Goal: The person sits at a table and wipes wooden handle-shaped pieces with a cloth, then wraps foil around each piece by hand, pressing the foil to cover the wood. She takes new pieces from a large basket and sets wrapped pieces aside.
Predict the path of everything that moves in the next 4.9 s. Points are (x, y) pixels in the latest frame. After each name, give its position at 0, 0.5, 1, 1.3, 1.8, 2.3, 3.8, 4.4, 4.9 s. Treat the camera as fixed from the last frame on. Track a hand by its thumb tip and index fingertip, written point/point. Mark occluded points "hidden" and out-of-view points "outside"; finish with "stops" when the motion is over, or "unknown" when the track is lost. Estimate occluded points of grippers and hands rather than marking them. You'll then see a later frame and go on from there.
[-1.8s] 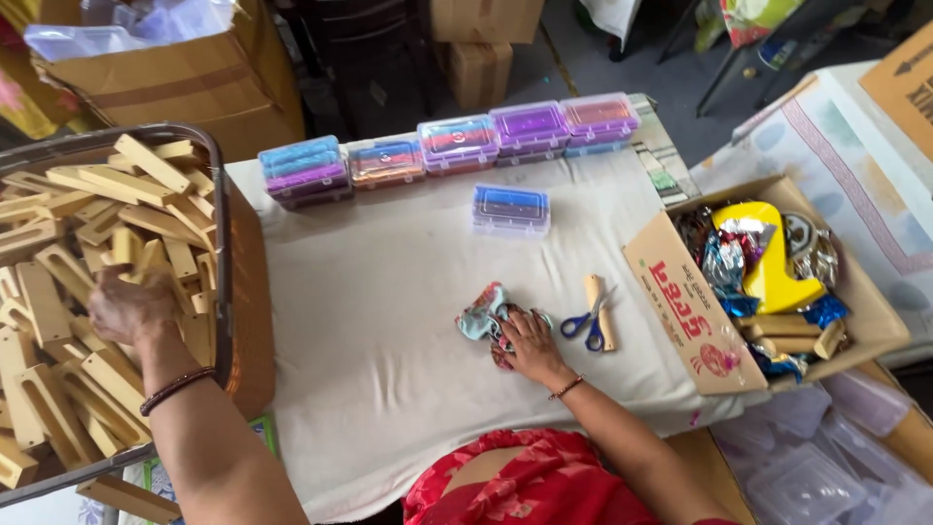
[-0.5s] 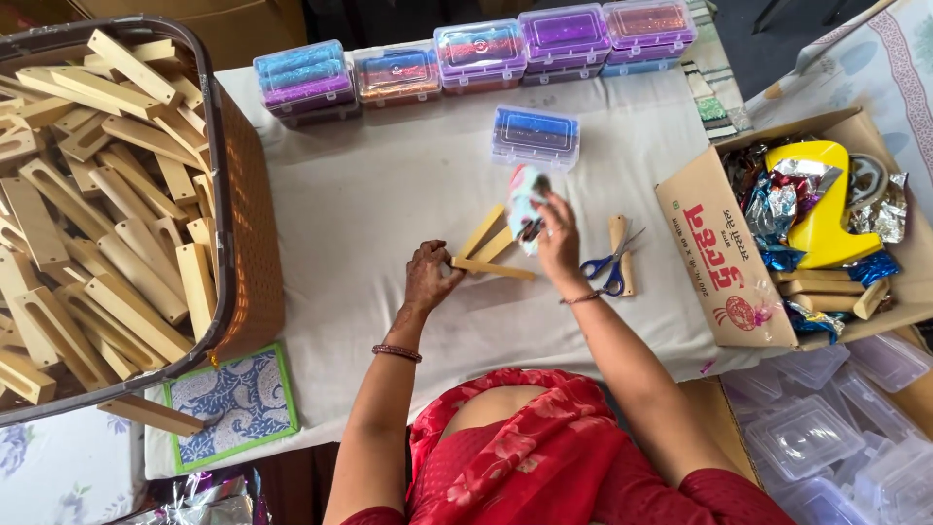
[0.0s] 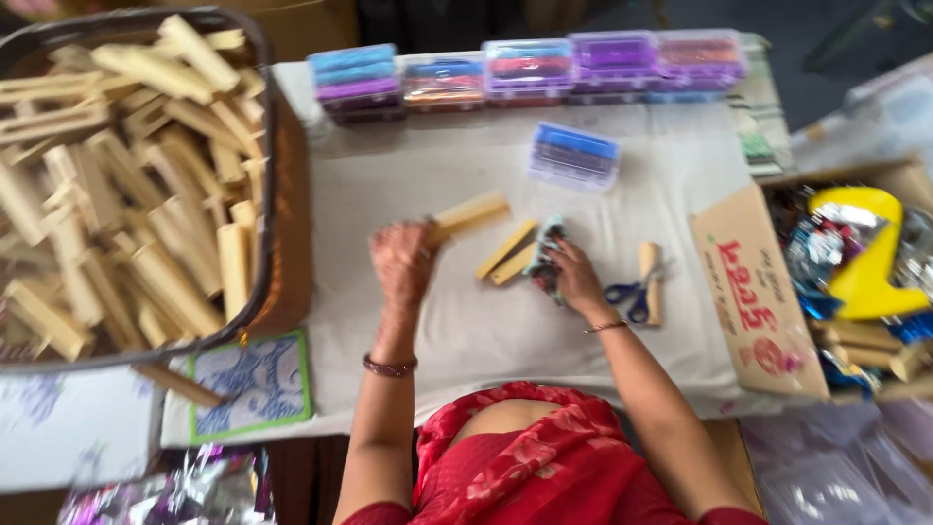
light blue and pink patterned cloth: (547, 258) (518, 248) (561, 245) (553, 266) (566, 246) (534, 239) (565, 213) (507, 235) (508, 251)
slotted wooden handle piece: (506, 249) (501, 250) (507, 234) (520, 228) (515, 227) (510, 235) (522, 241) stops
slotted wooden handle piece: (519, 262) (519, 262) (522, 257) (525, 258) (532, 252) (521, 263) (537, 252) (543, 244) (533, 254)
wooden handle piece with two small holes: (466, 217) (201, 155) stops
left hand: (447, 240)/(428, 222) (494, 275)/(489, 249) (506, 277)/(495, 245) (518, 277)/(505, 237) (506, 284)/(502, 256) (503, 284)/(495, 260) (517, 295)/(497, 238) (506, 291)/(487, 236) (508, 289)/(486, 235)
right hand: (564, 270)/(545, 249) (521, 266)/(516, 253) (572, 253)/(563, 226) (561, 267)/(554, 242) (569, 244)/(571, 233) (523, 273)/(521, 247) (575, 233)/(577, 217) (512, 268)/(511, 239) (509, 249)/(516, 237)

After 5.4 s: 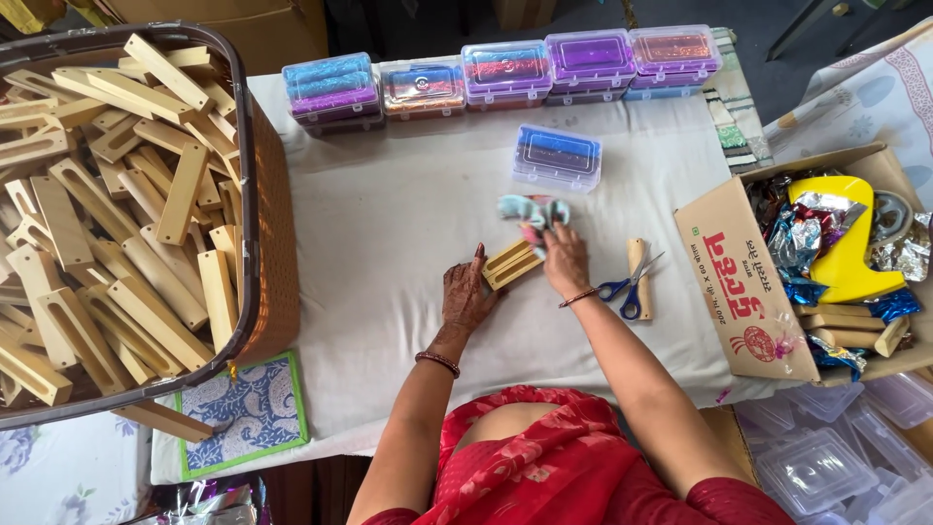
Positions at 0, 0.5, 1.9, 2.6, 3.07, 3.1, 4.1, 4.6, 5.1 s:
light blue and pink patterned cloth: (534, 217) (503, 252) (534, 242) (531, 252) (506, 254) (507, 254) (535, 249) (490, 260) (539, 239)
left hand: (507, 296)/(478, 245) (503, 295)/(477, 246) (507, 292)/(482, 247) (503, 292)/(473, 245) (497, 285)/(478, 249) (497, 285)/(477, 249) (505, 289)/(476, 247) (490, 286)/(473, 247) (504, 290)/(478, 246)
right hand: (541, 253)/(542, 235) (509, 283)/(488, 263) (536, 259)/(535, 249) (537, 265)/(531, 265) (494, 280)/(491, 275) (495, 281)/(491, 276) (532, 265)/(524, 268) (492, 282)/(485, 282) (544, 248)/(544, 226)

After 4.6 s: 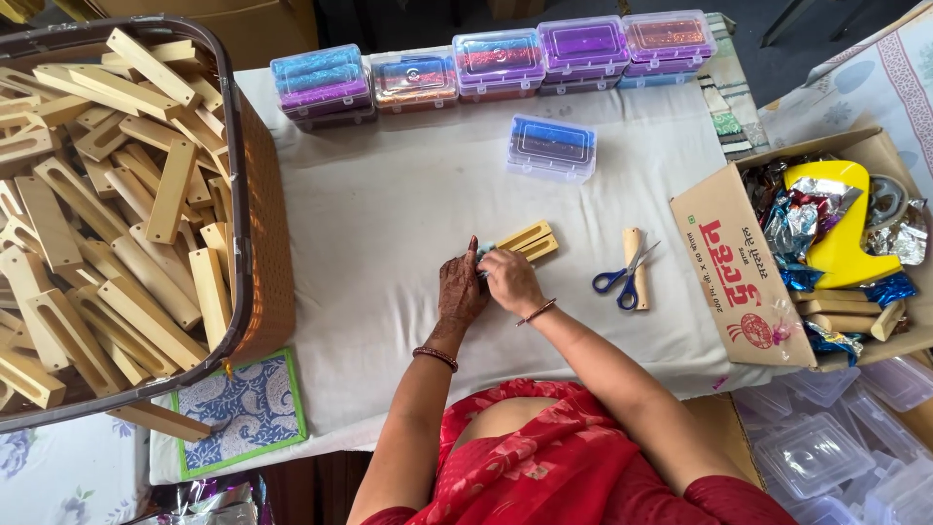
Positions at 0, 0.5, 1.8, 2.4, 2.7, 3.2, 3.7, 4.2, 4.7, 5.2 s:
light blue and pink patterned cloth: (488, 251) (536, 229) (533, 234) (510, 241) (543, 235) (514, 262) (527, 239) (548, 232) (547, 247) (528, 249)
slotted wooden handle piece: (526, 252) (518, 261) (516, 261) (525, 255) (519, 260) (528, 253) (522, 257) (519, 259) (562, 248) (605, 234)
left hand: (488, 277)/(471, 238) (502, 281)/(476, 237) (502, 281)/(476, 236) (496, 281)/(476, 237) (502, 280)/(477, 236) (499, 280)/(476, 235) (498, 281)/(478, 236) (501, 281)/(476, 237) (489, 271)/(488, 252) (489, 282)/(481, 240)
right hand: (490, 273)/(483, 273) (542, 239)/(542, 216) (526, 252)/(521, 244) (509, 255)/(500, 251) (537, 244)/(546, 217) (519, 263)/(507, 266) (515, 256)/(516, 234) (538, 254)/(538, 229) (543, 266)/(540, 254) (518, 261)/(505, 251)

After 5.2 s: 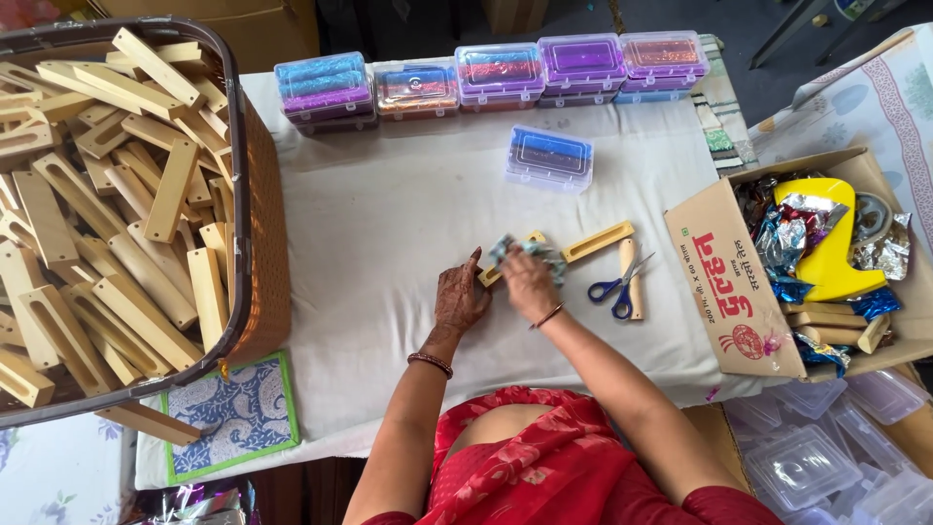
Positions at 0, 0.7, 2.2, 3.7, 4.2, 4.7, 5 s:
light blue and pink patterned cloth: (525, 257) (491, 253) (536, 245) (493, 268) (511, 252) (606, 243) (544, 253)
left hand: (486, 289)/(478, 248) (477, 267)/(479, 268) (486, 264)/(490, 263) (486, 291)/(470, 260) (484, 286)/(487, 277) (483, 266)/(474, 256) (510, 290)/(489, 258)
right hand: (515, 269)/(502, 258) (499, 268)/(486, 258) (538, 257)/(536, 232) (506, 296)/(495, 277) (513, 277)/(493, 255) (599, 258)/(608, 228) (539, 276)/(543, 260)

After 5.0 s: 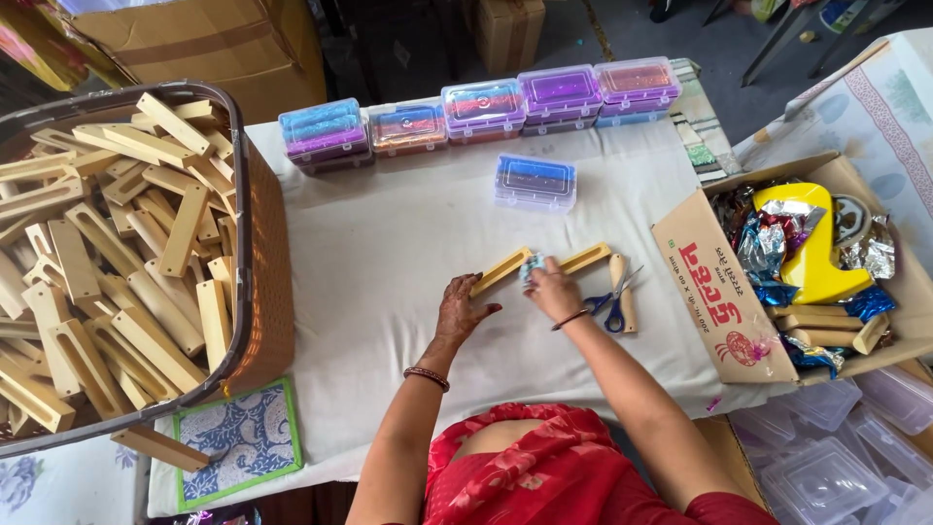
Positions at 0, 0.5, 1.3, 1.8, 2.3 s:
light blue and pink patterned cloth: (532, 270) (588, 254) (520, 268) (508, 267) (476, 297)
slotted wooden handle piece: (500, 271) (498, 272) (490, 281) (484, 289) (496, 275)
slotted wooden handle piece: (580, 261) (568, 268) (496, 295) (492, 300) (504, 286)
left hand: (499, 305)/(479, 276) (496, 317)/(472, 273) (490, 313)/(462, 267) (488, 318)/(456, 270) (480, 317)/(456, 277)
right hand: (529, 292)/(532, 276) (586, 260)/(597, 248) (528, 273)/(524, 273) (492, 305)/(487, 273) (476, 324)/(473, 307)

